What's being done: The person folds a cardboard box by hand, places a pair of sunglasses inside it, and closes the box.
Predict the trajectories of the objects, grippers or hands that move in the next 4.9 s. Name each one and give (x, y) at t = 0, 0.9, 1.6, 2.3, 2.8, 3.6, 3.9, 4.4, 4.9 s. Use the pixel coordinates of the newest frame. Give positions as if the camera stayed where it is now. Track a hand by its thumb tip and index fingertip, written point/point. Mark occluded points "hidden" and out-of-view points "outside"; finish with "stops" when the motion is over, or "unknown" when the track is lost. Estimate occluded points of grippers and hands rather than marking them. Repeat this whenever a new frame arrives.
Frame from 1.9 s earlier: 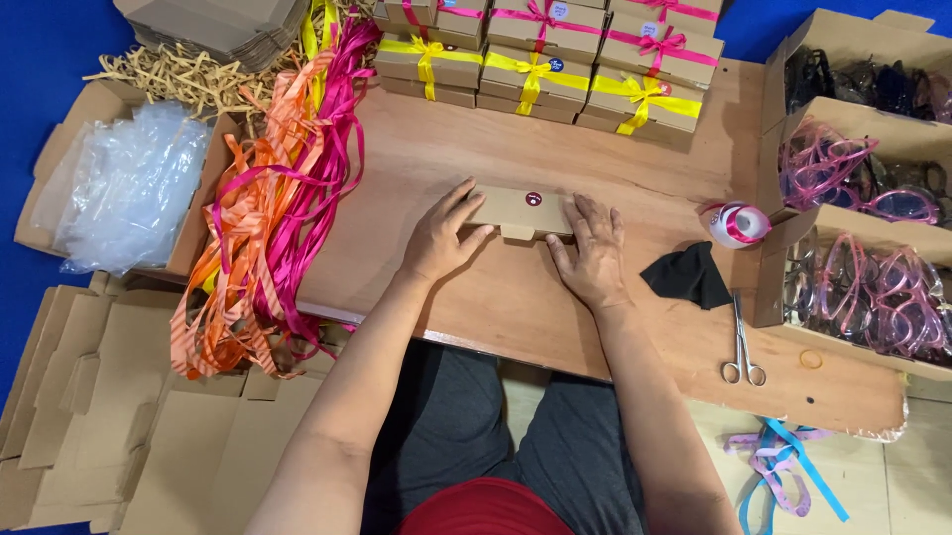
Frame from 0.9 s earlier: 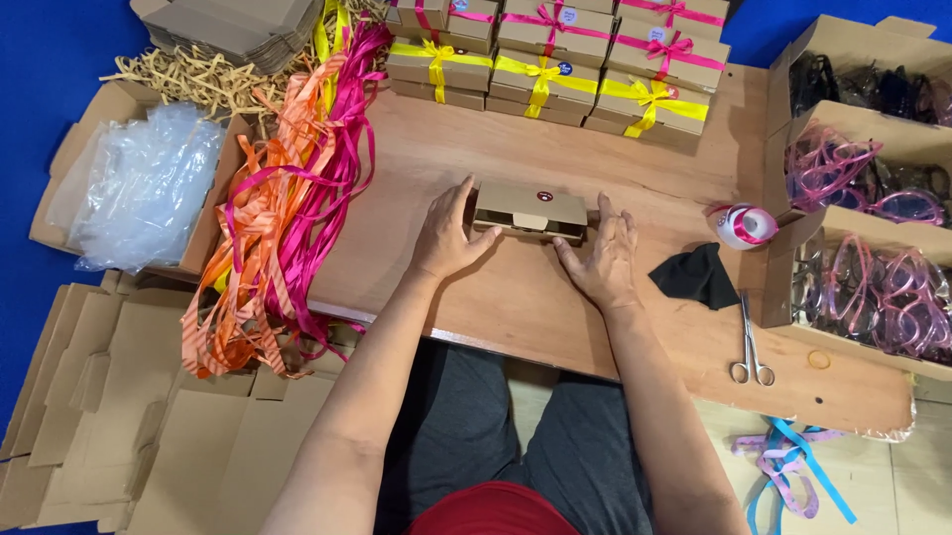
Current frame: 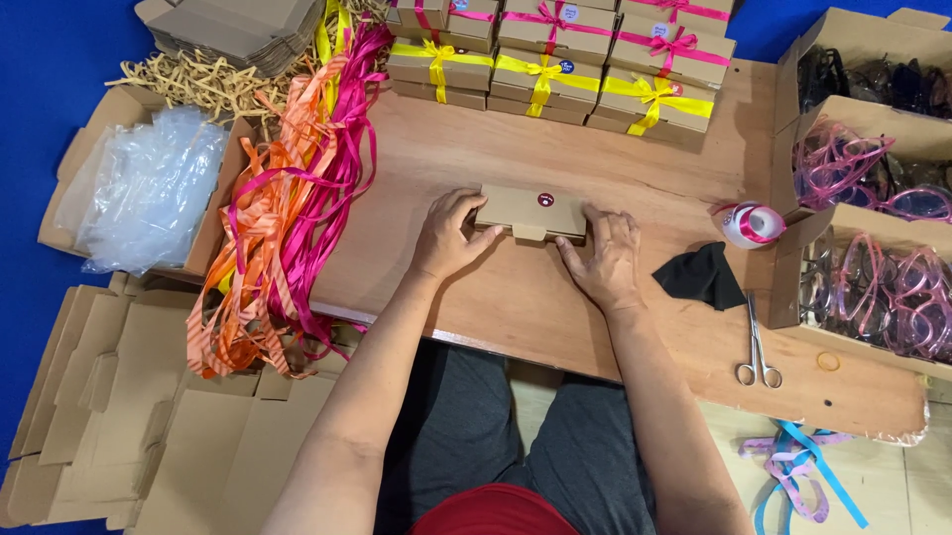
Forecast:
small cardboard box with round red sticker: (531, 214) (531, 211) (528, 212) (533, 206) (546, 190) stops
black sunglasses: hidden hidden hidden hidden hidden hidden hidden (898, 38) (636, 204)
left hand: (500, 230)/(486, 199) (501, 231)/(476, 175) (497, 232)/(481, 195) (498, 230)/(479, 182) (501, 231)/(482, 178) (506, 222)/(484, 174) (504, 222)/(483, 178) (501, 221)/(482, 168) (519, 237)/(477, 172)
right hand: (559, 240)/(585, 210) (561, 240)/(606, 193) (561, 241)/(584, 210) (586, 241)/(602, 196) (713, 162)/(713, 145) (854, 73)/(849, 74) (854, 75)/(870, 86) (908, 28)/(904, 24) (658, 228)/(651, 212)

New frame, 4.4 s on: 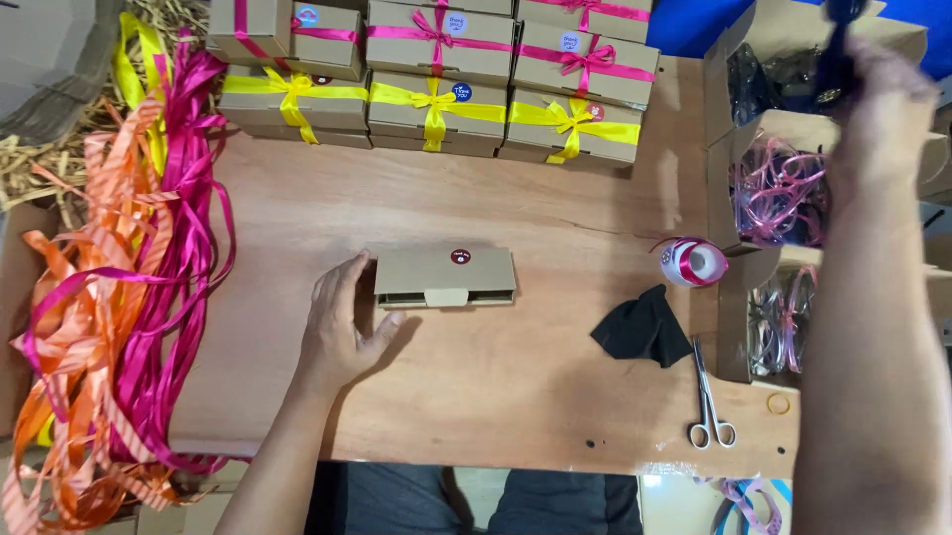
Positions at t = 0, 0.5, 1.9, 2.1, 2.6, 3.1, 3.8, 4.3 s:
black sunglasses: (837, 52) (565, 275) (490, 321) (515, 311) (524, 316) (524, 311) (539, 300) (536, 296)
left hand: (403, 320)/(368, 255) (429, 335)/(361, 265) (465, 340)/(465, 323) (479, 353)/(475, 323) (489, 362)/(484, 338) (488, 356)/(484, 335) (469, 345)/(462, 309) (470, 347)/(464, 302)
right hand: (848, 41)/(843, 35) (593, 302)/(583, 284) (537, 337)/(538, 323) (567, 322)/(567, 315) (574, 333)/(577, 324) (568, 334)/(566, 321) (587, 321)/(574, 323) (599, 324)/(579, 322)

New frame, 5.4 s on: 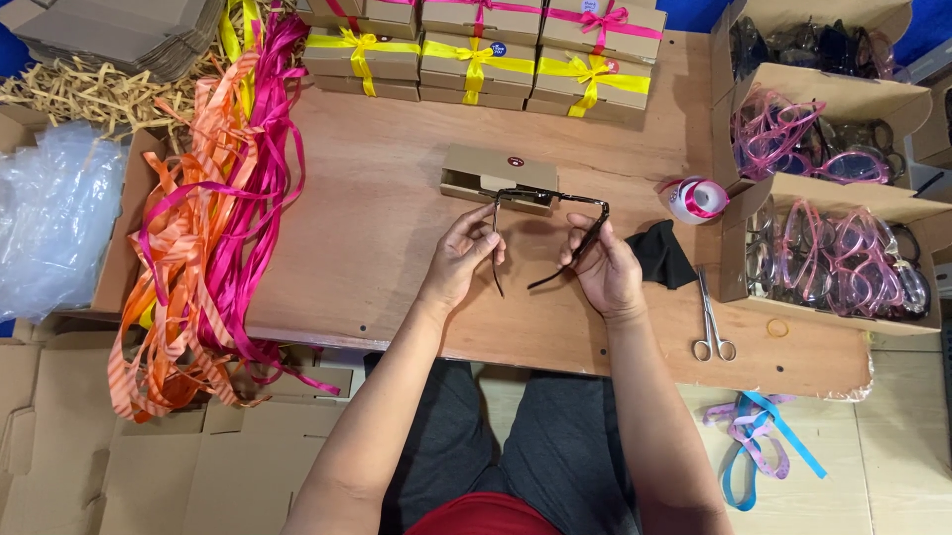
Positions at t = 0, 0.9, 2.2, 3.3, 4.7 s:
black sunglasses: (553, 196) (554, 201) (531, 201) (552, 233) (542, 221)
black cleaning cloth: (660, 254) (660, 254) (660, 254) (644, 254) (511, 255)
left hand: (496, 238)/(496, 206) (488, 235)/(492, 210) (477, 232)/(484, 213) (520, 271)/(519, 240) (507, 261)/(515, 238)
right hand: (607, 226)/(572, 216) (617, 226)/(601, 215) (592, 238)/(591, 210) (623, 269)/(648, 250) (517, 255)/(538, 228)

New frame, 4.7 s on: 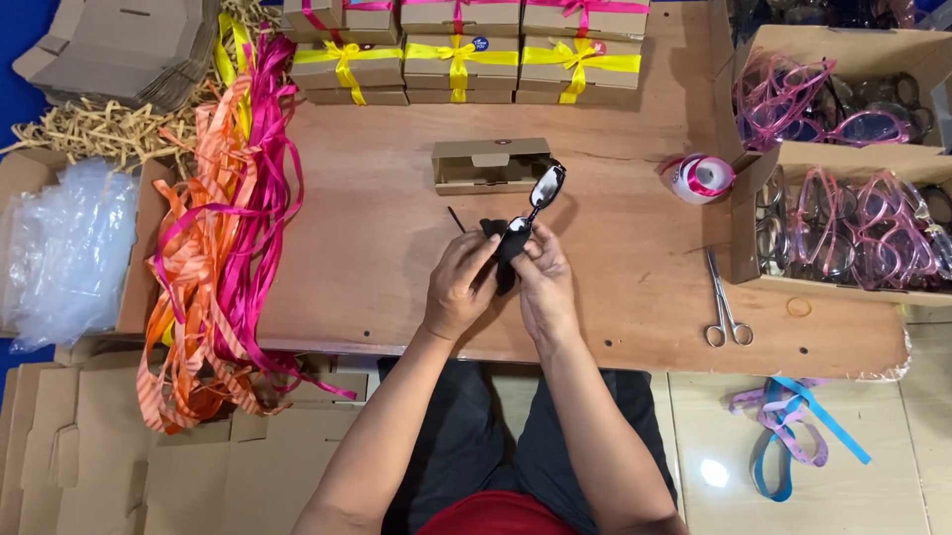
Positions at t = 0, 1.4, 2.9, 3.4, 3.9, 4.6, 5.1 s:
left hand: (496, 256)/(500, 233) (494, 265)/(498, 240) (508, 257)/(508, 229) (512, 259)/(511, 230) (486, 221)/(483, 204) (472, 203)/(472, 205) (491, 224)/(488, 233)
right hand: (511, 249)/(531, 220) (523, 237)/(538, 219) (516, 237)/(519, 222) (516, 239)/(520, 223) (520, 239)/(527, 220) (520, 236)/(524, 219) (524, 227)/(526, 214)

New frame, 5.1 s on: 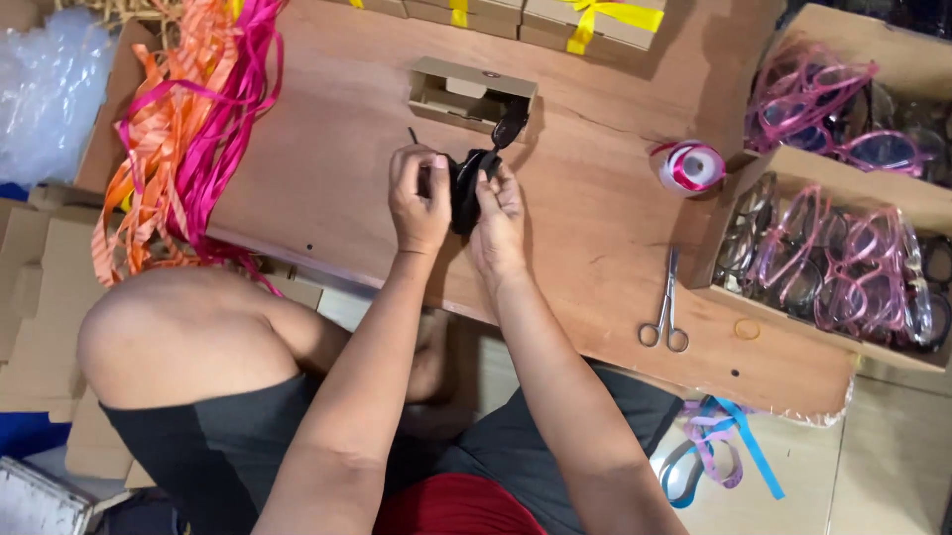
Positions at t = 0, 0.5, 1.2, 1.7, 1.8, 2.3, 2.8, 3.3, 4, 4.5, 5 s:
black sunglasses: (492, 150) (493, 152) (492, 155) (489, 151) (489, 151) (491, 156) (490, 152) (485, 148) (482, 153) (471, 184) (470, 180)
black cleaning cloth: (467, 186) (466, 185) (466, 186) (467, 181) (466, 182) (467, 187) (465, 182) (462, 177) (455, 173) (437, 203) (441, 206)
left hand: (441, 155)/(438, 165) (451, 177)/(429, 161) (448, 180)/(427, 159) (446, 178)/(427, 157) (446, 177)/(426, 158) (449, 180)/(431, 158) (448, 174)/(431, 152) (440, 162)/(428, 142) (435, 166)/(417, 141) (428, 193)/(431, 207) (414, 188)/(421, 200)
right hand: (485, 170)/(492, 157) (479, 177)/(490, 161) (488, 175)/(485, 166) (477, 175)/(480, 163) (467, 180)/(479, 164) (490, 175)/(484, 173) (478, 178)/(481, 166) (473, 176)/(475, 164) (471, 174)/(474, 166) (440, 197)/(456, 176) (453, 202)/(464, 186)

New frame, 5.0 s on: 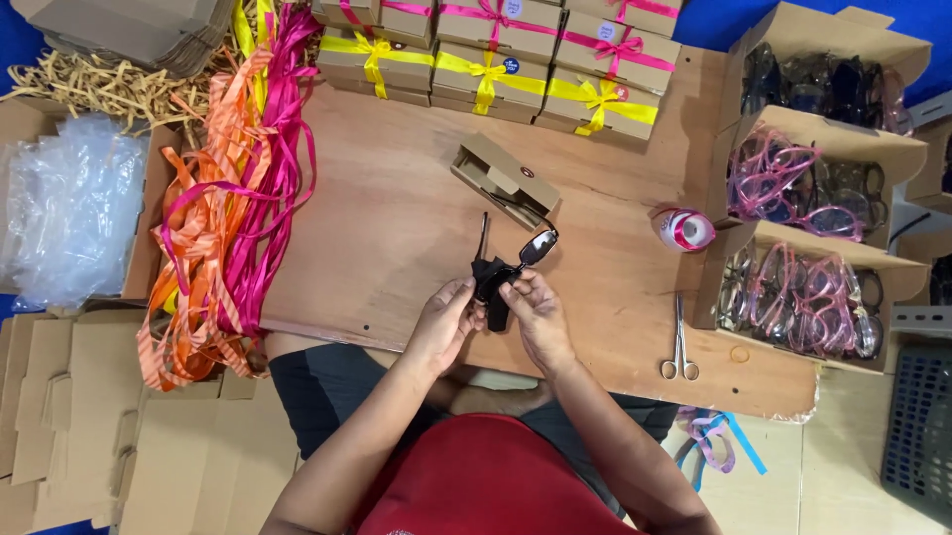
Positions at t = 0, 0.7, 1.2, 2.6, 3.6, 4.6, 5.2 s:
small cardboard box with round red sticker: (504, 180) (513, 193) (494, 203) stops
black sunglasses: (519, 267) (559, 280) (556, 280) (514, 261) (520, 278) (522, 284) (516, 287)
black cleaning cloth: (494, 290) (539, 313) (531, 304) (529, 274) (540, 264) (538, 271) (526, 294)
left hand: (472, 280)/(478, 288) (475, 174)/(477, 158) (469, 270)/(482, 285) (477, 285)/(464, 274) (477, 288)/(473, 283) (511, 295)/(504, 267) (517, 290)/(513, 273)
right hand: (505, 286)/(512, 270) (555, 303)/(551, 294) (545, 305)/(548, 292) (553, 260)/(547, 254) (535, 258)/(556, 235) (536, 277)/(552, 247) (548, 274)/(555, 255)

